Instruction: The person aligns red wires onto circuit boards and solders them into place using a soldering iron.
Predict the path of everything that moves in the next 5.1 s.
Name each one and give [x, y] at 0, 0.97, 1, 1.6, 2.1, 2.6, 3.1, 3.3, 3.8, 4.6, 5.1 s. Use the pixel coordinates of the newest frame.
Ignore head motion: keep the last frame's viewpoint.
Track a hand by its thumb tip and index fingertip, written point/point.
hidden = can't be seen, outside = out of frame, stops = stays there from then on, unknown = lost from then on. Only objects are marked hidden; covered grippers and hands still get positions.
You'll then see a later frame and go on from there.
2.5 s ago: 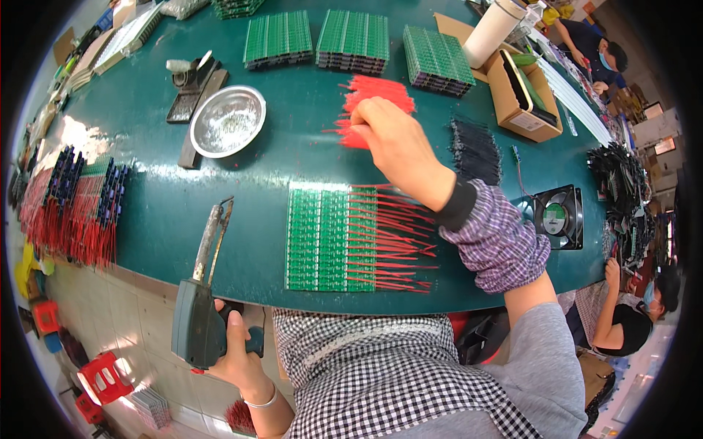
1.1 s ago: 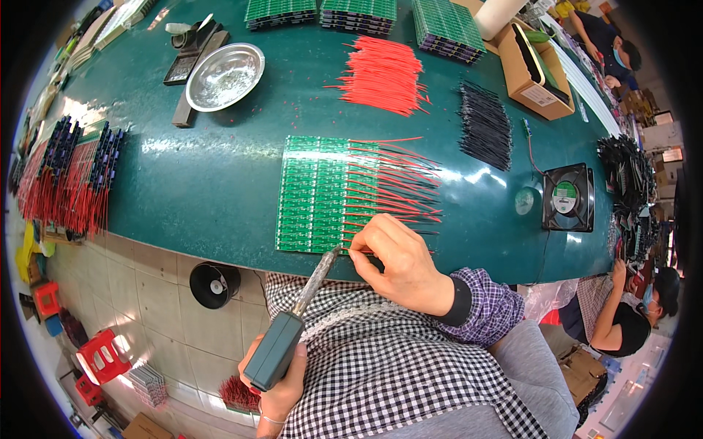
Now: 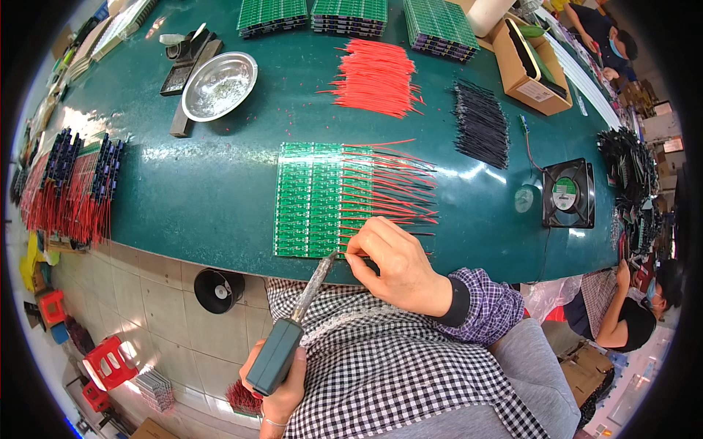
dark teal soldering iron gun: [285, 338] [147, 165] [155, 155] [154, 232] [161, 212] [165, 211] [182, 229] [180, 239] [202, 244] [244, 239] [276, 236]
small bunch of black wires: hidden hidden hidden hidden hidden hidden hidden [469, 124] [423, 138] [365, 157] [362, 160]
left hand: [297, 351]/[286, 348] [165, 207]/[149, 208] [171, 190]/[157, 191] [194, 243]/[172, 232] [196, 249]/[179, 245] [199, 246]/[186, 244] [214, 244]/[200, 237] [216, 248]/[200, 240] [234, 255]/[215, 245] [265, 266]/[237, 237] [288, 260]/[271, 251]
right hand: [353, 256]/[358, 251] [353, 258]/[359, 254] [352, 257]/[358, 253] [362, 264]/[363, 255] [471, 129]/[473, 124] [469, 126]/[468, 122] [477, 131]/[472, 116] [478, 132]/[472, 118] [438, 155]/[440, 150] [367, 167]/[360, 153] [366, 175]/[356, 160]

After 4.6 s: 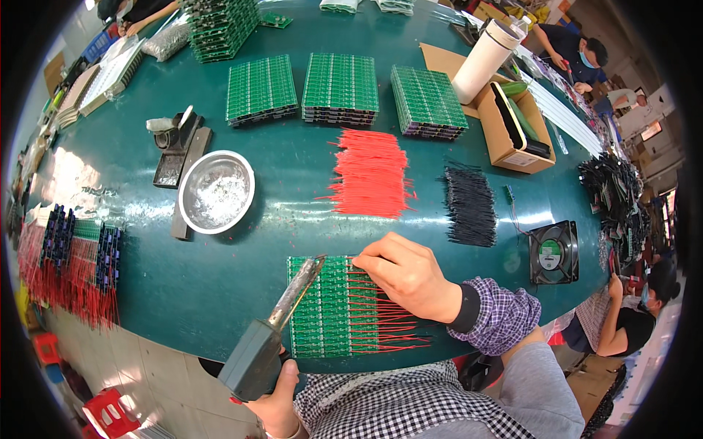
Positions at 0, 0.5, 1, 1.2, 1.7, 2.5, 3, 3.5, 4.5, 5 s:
dark teal soldering iron gun: [263, 341] [292, 337] [298, 334] [297, 334] [292, 338] [289, 342] [287, 343] [296, 342] [288, 348] [293, 348]
left hand: [286, 363]/[256, 340] [306, 357]/[289, 350] [310, 355]/[298, 352] [308, 355]/[297, 351] [305, 358]/[292, 352] [307, 364]/[285, 352] [307, 365]/[282, 351] [307, 364]/[295, 358] [308, 368]/[286, 356] [306, 369]/[293, 363]

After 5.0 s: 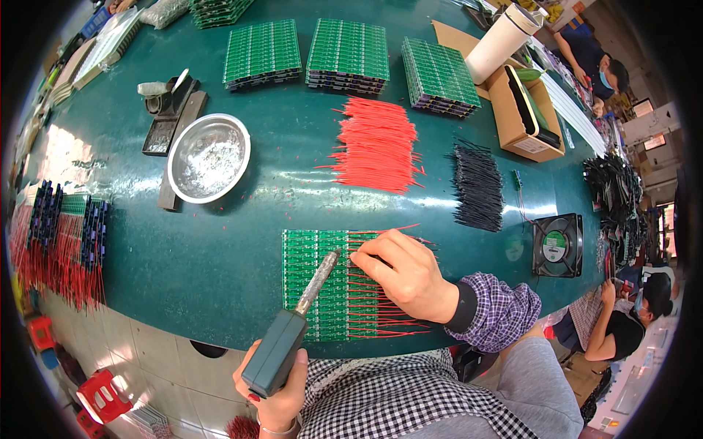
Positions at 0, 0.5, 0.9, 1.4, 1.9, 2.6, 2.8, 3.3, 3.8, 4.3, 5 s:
dark teal soldering iron gun: [285, 330] [291, 330] [282, 336] [281, 339] [289, 338] [281, 343] [284, 343] [284, 345] [291, 345] [285, 350] [289, 352]
small bunch of black wires: [366, 256] [366, 257] [366, 256] [366, 263] [364, 265] [364, 265] [364, 265] [366, 270] [364, 272] [364, 271] [366, 279]
left hand: [298, 354]/[285, 347] [302, 353]/[290, 349] [298, 356]/[281, 348] [296, 360]/[278, 349] [301, 361]/[289, 355] [297, 361]/[283, 355] [298, 362]/[284, 355] [298, 364]/[283, 355] [301, 366]/[289, 360] [298, 370]/[284, 361] [300, 373]/[288, 365]
right hand: [371, 272]/[361, 256] [371, 272]/[361, 255] [371, 272]/[360, 255] [371, 281]/[361, 263] [371, 281]/[359, 263] [369, 281]/[360, 266] [369, 280]/[360, 266] [371, 287]/[361, 270] [369, 287]/[361, 271] [369, 288]/[359, 272] [371, 296]/[361, 279]

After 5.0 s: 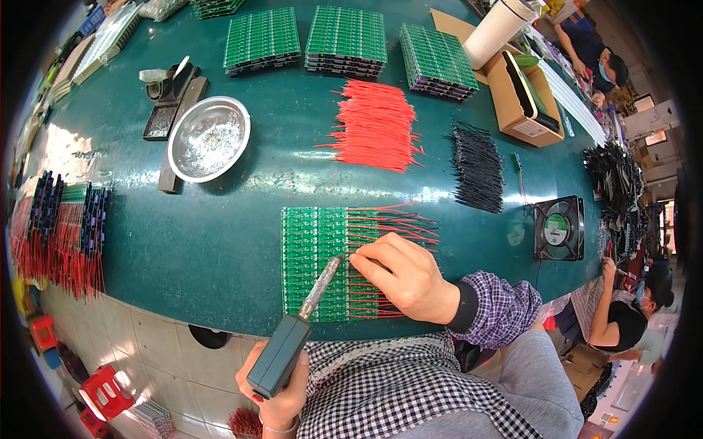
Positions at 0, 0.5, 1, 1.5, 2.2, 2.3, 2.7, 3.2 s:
dark teal soldering iron gun: [289, 335] [281, 341] [281, 339] [288, 342] [282, 346] [280, 346] [285, 348] hidden
small bunch of black wires: [366, 258] [365, 259] [368, 264] [365, 267] [366, 267] [366, 267] [366, 273] [366, 274]
right hand: [371, 275]/[361, 257] [372, 276]/[360, 256] [374, 282]/[364, 263] [371, 285]/[361, 266] [369, 284]/[358, 266] [370, 286]/[360, 267] [371, 289]/[361, 274] [370, 290]/[360, 273]

